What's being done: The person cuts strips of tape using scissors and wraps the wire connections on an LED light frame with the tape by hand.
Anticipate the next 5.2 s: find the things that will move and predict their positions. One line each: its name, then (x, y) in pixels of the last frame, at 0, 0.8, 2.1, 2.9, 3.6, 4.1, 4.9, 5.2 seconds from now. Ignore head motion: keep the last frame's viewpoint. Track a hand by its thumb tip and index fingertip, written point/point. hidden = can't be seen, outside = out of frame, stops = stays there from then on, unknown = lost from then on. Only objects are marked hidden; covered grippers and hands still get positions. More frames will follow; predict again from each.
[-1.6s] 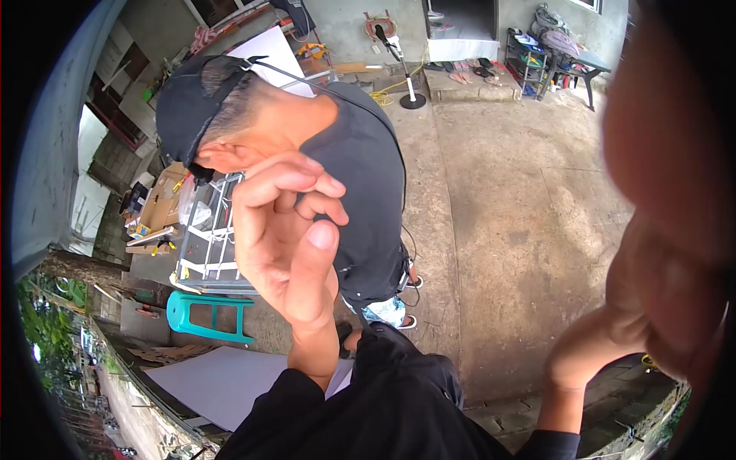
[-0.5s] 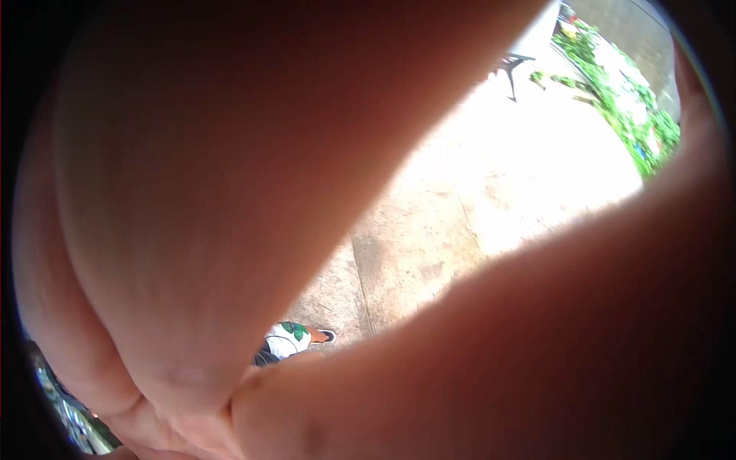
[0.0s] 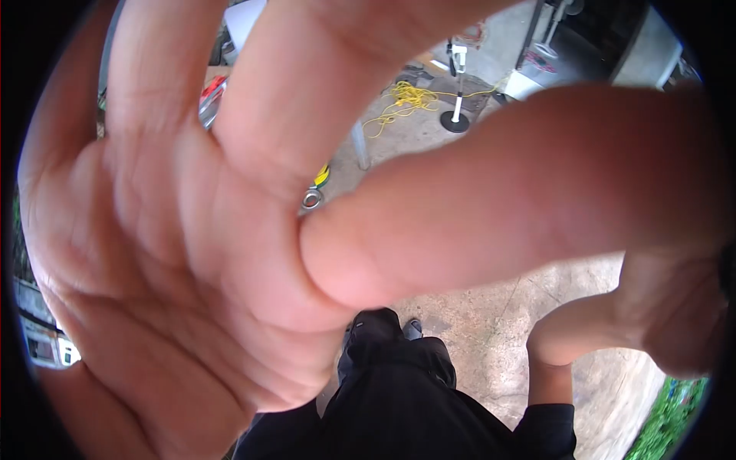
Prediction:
roll of white tape: hidden hidden hidden hidden hidden (238, 55) (225, 91) (219, 81)
left hand: (116, 232)/outside outside (388, 148)/(389, 152) (359, 104)/(355, 106) (358, 97)/(352, 103) (351, 101)/(353, 107) (367, 66)/(372, 68) (365, 59)/(370, 62)

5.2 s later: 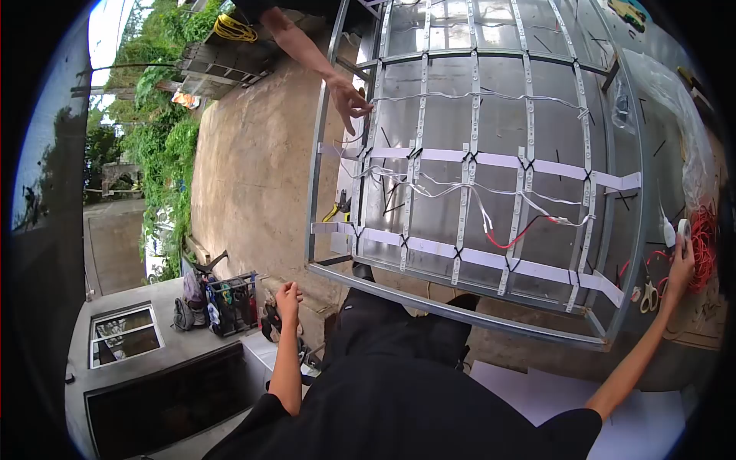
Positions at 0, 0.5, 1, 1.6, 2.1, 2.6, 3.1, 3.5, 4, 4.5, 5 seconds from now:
roll of white tape: (683, 231) (268, 282) (192, 271) (248, 275) (266, 287) (221, 279) (190, 273) (185, 270) (183, 278) (216, 291) (217, 291)
left hand: (295, 283)/(296, 283) (289, 307)/(284, 274) (219, 297)/(231, 284) (281, 205)/(293, 192) (298, 304)/(293, 284) (222, 283)/(240, 275) (185, 275)/(203, 271) (190, 273)/(205, 268) (193, 290)/(205, 277) (226, 308)/(234, 287) (216, 299)/(228, 283)
right hand: (679, 238)/(679, 238) (307, 296)/(324, 294) (226, 294)/(234, 289) (284, 299)/(288, 288) (298, 297)/(293, 297) (242, 288)/(243, 276) (203, 284)/(197, 281) (200, 280)/(195, 279) (206, 288)/(204, 288) (252, 302)/(239, 302) (234, 301)/(223, 295)

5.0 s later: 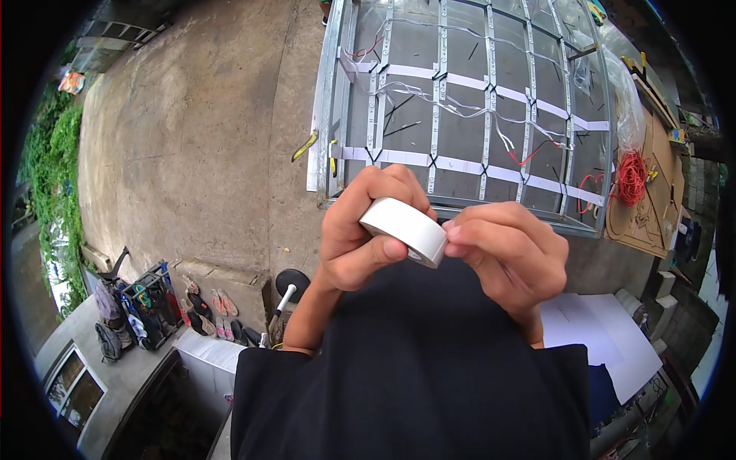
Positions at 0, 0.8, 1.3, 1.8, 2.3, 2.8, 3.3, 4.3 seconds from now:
roll of white tape: (404, 231) (278, 251) (285, 281) (316, 304) (480, 332) (572, 305) (550, 352) (589, 347)
left hand: (403, 252)/(408, 209) (260, 266)/(294, 231) (267, 286)/(290, 258) (304, 305)/(331, 281) (484, 335)/(478, 301) (579, 306)/(566, 287) (554, 363)/(552, 335) (590, 341)/(589, 339)
right hand: (444, 238)/(452, 228) (323, 265)/(336, 268) (327, 297)/(319, 301) (335, 323)/(349, 330) (493, 339)/(500, 342) (575, 314)/(585, 312) (564, 336)/(572, 346) (603, 338)/(604, 341)

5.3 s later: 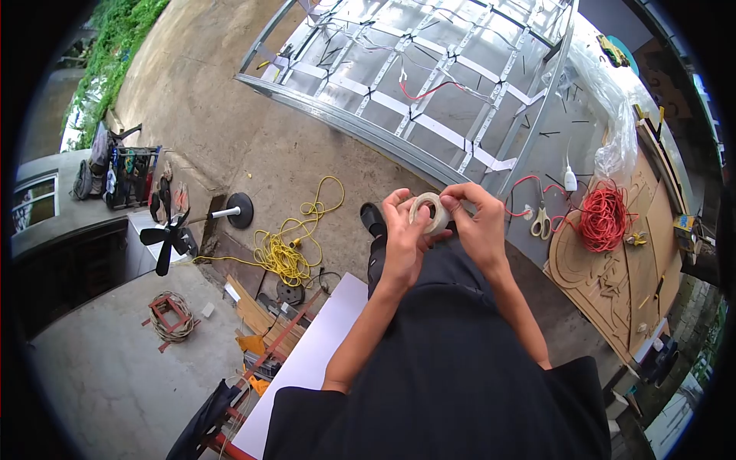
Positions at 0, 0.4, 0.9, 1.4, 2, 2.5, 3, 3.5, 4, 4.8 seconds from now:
roll of white tape: (428, 214) (426, 194) (421, 204) (421, 202) (425, 200) (424, 207) (421, 206) (420, 207) stops
cream-handled scissors: (541, 219) (541, 219) (541, 219) (541, 219) (542, 217) (542, 223) (514, 241) (474, 217) (466, 210) (465, 218)
left hand: (423, 204)/(424, 196) (436, 205)/(424, 204) (431, 195)/(419, 214) (430, 193)/(423, 193) (429, 185)/(431, 187) (431, 189)/(434, 195) (429, 186)/(430, 190) (430, 187)/(433, 194) (431, 187)/(432, 194) (425, 194)/(427, 201)
right hand: (446, 199)/(445, 195) (437, 175)/(438, 174) (440, 168)/(442, 167) (440, 166)/(447, 158) (535, 229)/(547, 228) (536, 235)/(534, 235) (506, 277)/(505, 251) (472, 237)/(488, 234) (464, 228)/(488, 228) (468, 241)/(488, 233)

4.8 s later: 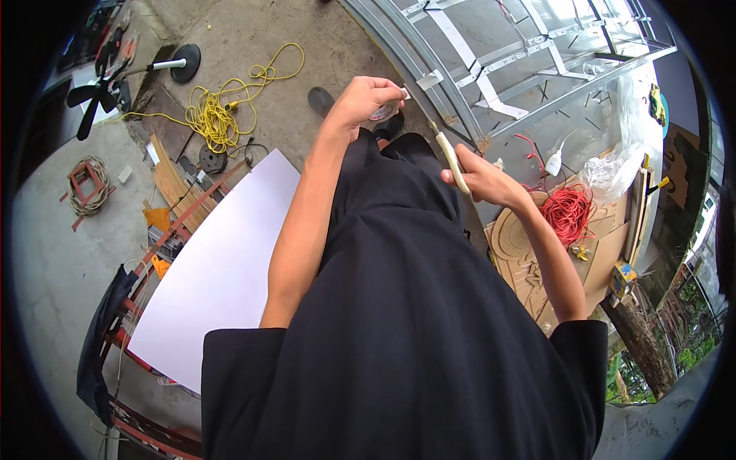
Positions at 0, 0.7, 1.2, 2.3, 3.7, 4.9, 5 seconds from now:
roll of white tape: (384, 108) (413, 69) (406, 63) (380, 91) (369, 98) stops
cream-handled scissors: (444, 144) (457, 48) (457, 50) (480, 81) (443, 135) (436, 123) (435, 121)
left hand: (405, 92)/(403, 102) (428, 81)/(424, 64) (422, 73)/(409, 62) (400, 82)/(398, 79) (398, 81)/(398, 83) stops
right hand: (436, 172)/(460, 173) (432, 62)/(467, 70) (430, 64)/(464, 73) (438, 93)/(483, 94) (430, 153)/(462, 159) (423, 140)/(457, 149) (423, 139)/(458, 149)

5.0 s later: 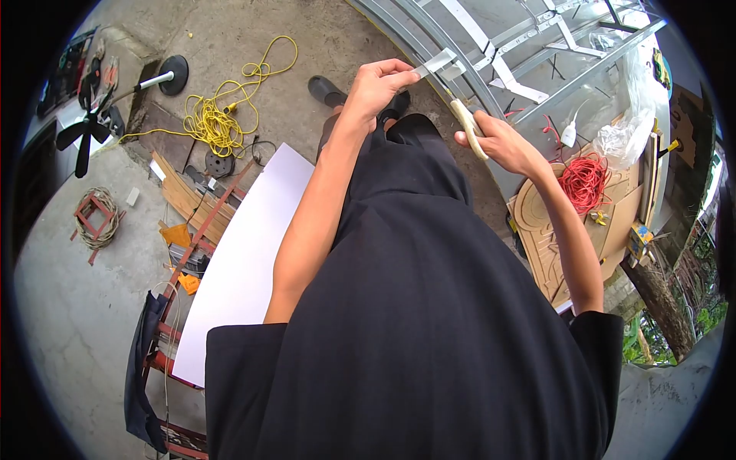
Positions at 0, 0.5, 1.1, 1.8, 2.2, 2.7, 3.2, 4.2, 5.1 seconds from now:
roll of white tape: (389, 94) (387, 96) (390, 67) (423, 68) (409, 65) (388, 81) (375, 78) stops
cream-handled scissors: (460, 113) (461, 113) (484, 76) (457, 23) (459, 26) (461, 29) (470, 117) (446, 111) (444, 101)
left hand: (418, 77)/(416, 79) (414, 77)/(412, 78) (420, 45)/(419, 47) (427, 51)/(427, 48) (416, 54)/(417, 56) (409, 70)/(387, 91) (398, 60)/(397, 54) (400, 60)/(400, 62) (397, 60)/(398, 63)
right hand: (453, 135)/(484, 139) (454, 135)/(481, 138) (455, 107)/(493, 98) (439, 43)/(474, 55) (436, 41)/(474, 60) (436, 42)/(474, 56) (442, 152)/(485, 131) (432, 133)/(464, 137) (433, 120)/(463, 127)

